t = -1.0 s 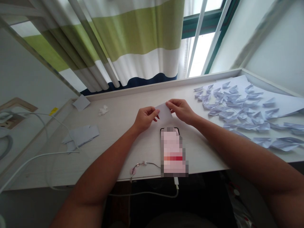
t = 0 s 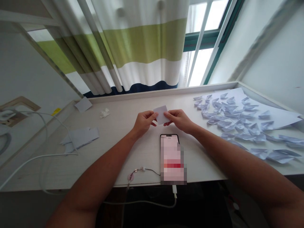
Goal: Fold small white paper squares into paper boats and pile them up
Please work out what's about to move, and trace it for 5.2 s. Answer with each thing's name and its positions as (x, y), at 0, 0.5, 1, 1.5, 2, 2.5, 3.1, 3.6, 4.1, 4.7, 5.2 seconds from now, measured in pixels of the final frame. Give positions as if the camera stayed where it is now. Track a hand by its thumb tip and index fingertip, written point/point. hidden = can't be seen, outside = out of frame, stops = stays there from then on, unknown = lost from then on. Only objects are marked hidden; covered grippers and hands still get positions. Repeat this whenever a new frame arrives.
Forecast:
small white origami paper: (161, 115) (159, 113) (161, 115) (160, 116) (162, 118) (161, 119) (161, 121) (161, 124) (161, 123) (158, 117) (160, 118)
left hand: (161, 113)/(159, 118) (159, 110)/(156, 117) (162, 115)/(159, 118) (161, 116)/(157, 117) (158, 115)/(160, 115) (162, 119)/(160, 115) (163, 118)/(160, 120) (165, 121)/(163, 123) (166, 120)/(163, 122) (161, 113)/(159, 115) (162, 114)/(161, 117)
right hand: (163, 112)/(162, 120) (161, 114)/(164, 125) (164, 112)/(168, 124) (163, 115)/(162, 117) (164, 114)/(164, 115) (161, 116)/(161, 115) (160, 117)/(161, 118) (160, 119)/(163, 122) (160, 116)/(165, 120) (162, 115)/(160, 112) (161, 118)/(159, 113)

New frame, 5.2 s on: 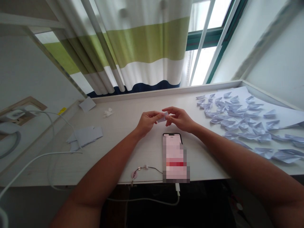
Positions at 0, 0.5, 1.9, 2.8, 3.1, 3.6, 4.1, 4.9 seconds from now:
small white origami paper: (162, 117) (167, 119) (168, 121) (164, 113) (165, 115) (166, 116) (165, 116) (166, 111)
left hand: (165, 114)/(164, 116) (168, 117)/(168, 117) (171, 121)/(171, 120) (166, 113)/(164, 114) (166, 114)/(165, 116) (167, 113)/(165, 117) (166, 112)/(163, 114) (164, 114)/(162, 112)
right hand: (164, 117)/(161, 112) (165, 115)/(163, 115) (165, 117)/(167, 118) (163, 116)/(165, 119) (163, 116)/(165, 121) (163, 117)/(168, 122) (162, 117)/(169, 122) (165, 117)/(161, 116)

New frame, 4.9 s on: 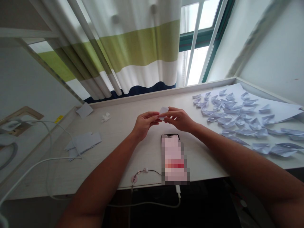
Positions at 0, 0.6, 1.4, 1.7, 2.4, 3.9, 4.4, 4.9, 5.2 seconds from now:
right hand: (162, 119)/(158, 118) (160, 115)/(163, 116) (161, 115)/(165, 115) (161, 115)/(166, 114) (161, 113)/(164, 117) (162, 116)/(156, 113) (162, 116)/(161, 115) (161, 117)/(159, 111) (162, 116)/(160, 114)

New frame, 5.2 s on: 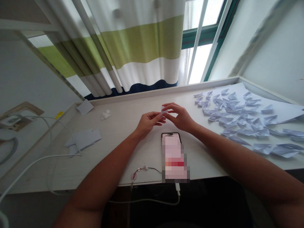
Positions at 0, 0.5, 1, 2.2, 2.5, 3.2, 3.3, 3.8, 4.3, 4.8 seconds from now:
small white origami paper: (164, 112) (163, 112) (161, 114) (160, 118) (161, 114) (161, 112) (161, 113) (160, 113) (161, 112) (161, 111)
left hand: (164, 114)/(164, 115) (163, 114)/(162, 116) (162, 111)/(161, 111) (160, 112)/(158, 108) (163, 114)/(157, 108) (163, 114)/(160, 108) (162, 112)/(160, 110) (163, 113)/(157, 108) (163, 111)/(160, 116) (163, 111)/(161, 111)

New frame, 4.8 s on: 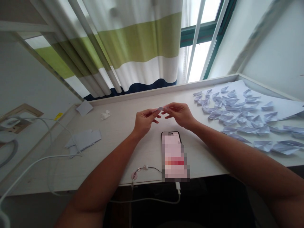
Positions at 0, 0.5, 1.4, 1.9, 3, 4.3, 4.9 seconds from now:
small white origami paper: (161, 110) (160, 109) (161, 111) (159, 111) (162, 115) (163, 119) (162, 114)
left hand: (162, 111)/(160, 110) (161, 110)/(154, 103) (163, 111)/(160, 112) (161, 117)/(160, 106) (163, 116)/(160, 113) (165, 118)/(162, 117) (163, 113)/(159, 114)
right hand: (163, 109)/(163, 110) (162, 110)/(165, 107) (161, 112)/(164, 112) (164, 110)/(162, 108) (161, 115)/(163, 113) (160, 116)/(161, 113) (160, 113)/(163, 116)

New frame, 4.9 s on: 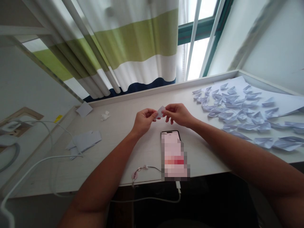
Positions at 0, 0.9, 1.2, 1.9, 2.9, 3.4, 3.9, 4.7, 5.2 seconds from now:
right hand: (159, 112)/(162, 115) (159, 116)/(158, 113) (158, 116)/(157, 111) (158, 114)/(160, 109) (160, 113)/(160, 109) (160, 115)/(160, 112) (161, 115)/(160, 112) (160, 113)/(161, 109) (159, 114)/(162, 110)

